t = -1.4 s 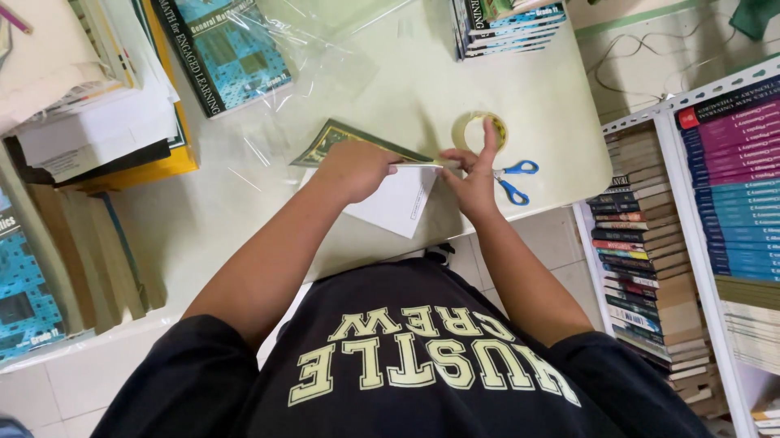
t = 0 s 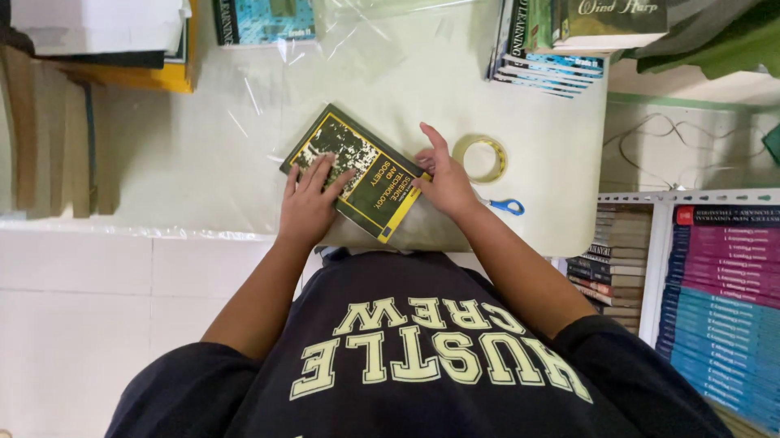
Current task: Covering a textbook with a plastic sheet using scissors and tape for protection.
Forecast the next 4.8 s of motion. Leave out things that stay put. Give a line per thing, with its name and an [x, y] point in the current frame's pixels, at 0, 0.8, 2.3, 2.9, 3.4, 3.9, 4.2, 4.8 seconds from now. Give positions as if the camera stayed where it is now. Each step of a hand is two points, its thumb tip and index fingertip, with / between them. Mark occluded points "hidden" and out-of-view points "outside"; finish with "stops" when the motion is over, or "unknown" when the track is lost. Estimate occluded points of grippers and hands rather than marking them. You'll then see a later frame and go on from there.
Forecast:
dark green and yellow textbook with clear plastic cover: [355, 173] [357, 132] [380, 128] [371, 130] [367, 131] [352, 137] [330, 129] [326, 127]
left hand: [333, 200]/[351, 171] [333, 189]/[315, 157] [396, 201]/[404, 167] [397, 200]/[391, 188] [395, 191]/[388, 173] [366, 217]/[352, 158] [343, 204]/[328, 152] [364, 192]/[382, 175]
right hand: [414, 183]/[423, 126] [408, 198]/[424, 151] [440, 184]/[501, 153] [435, 178]/[486, 157] [439, 179]/[495, 152] [419, 191]/[469, 158] [390, 190]/[441, 156] [410, 198]/[467, 173]

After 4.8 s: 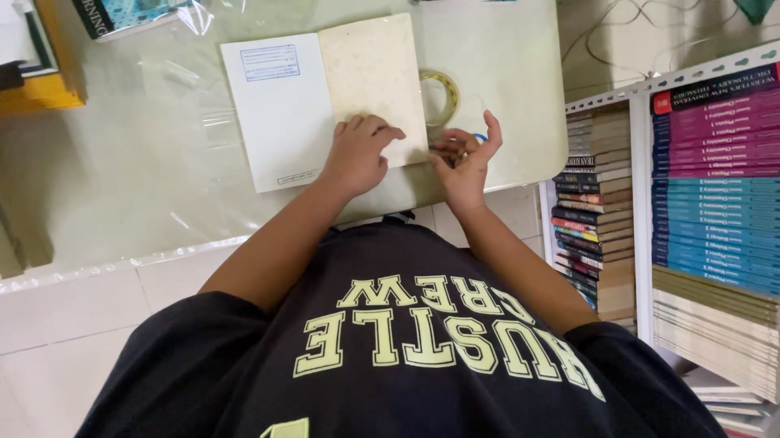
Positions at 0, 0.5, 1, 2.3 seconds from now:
dark green and yellow textbook with clear plastic cover: [328, 102] [337, 103] [353, 102] [358, 101]
left hand: [383, 162]/[399, 139] [433, 166]/[431, 163] [448, 168]/[444, 163] [447, 172]/[447, 168]
right hand: [430, 157]/[486, 116] [446, 166]/[482, 118] [453, 165]/[468, 125] [452, 167]/[467, 128]

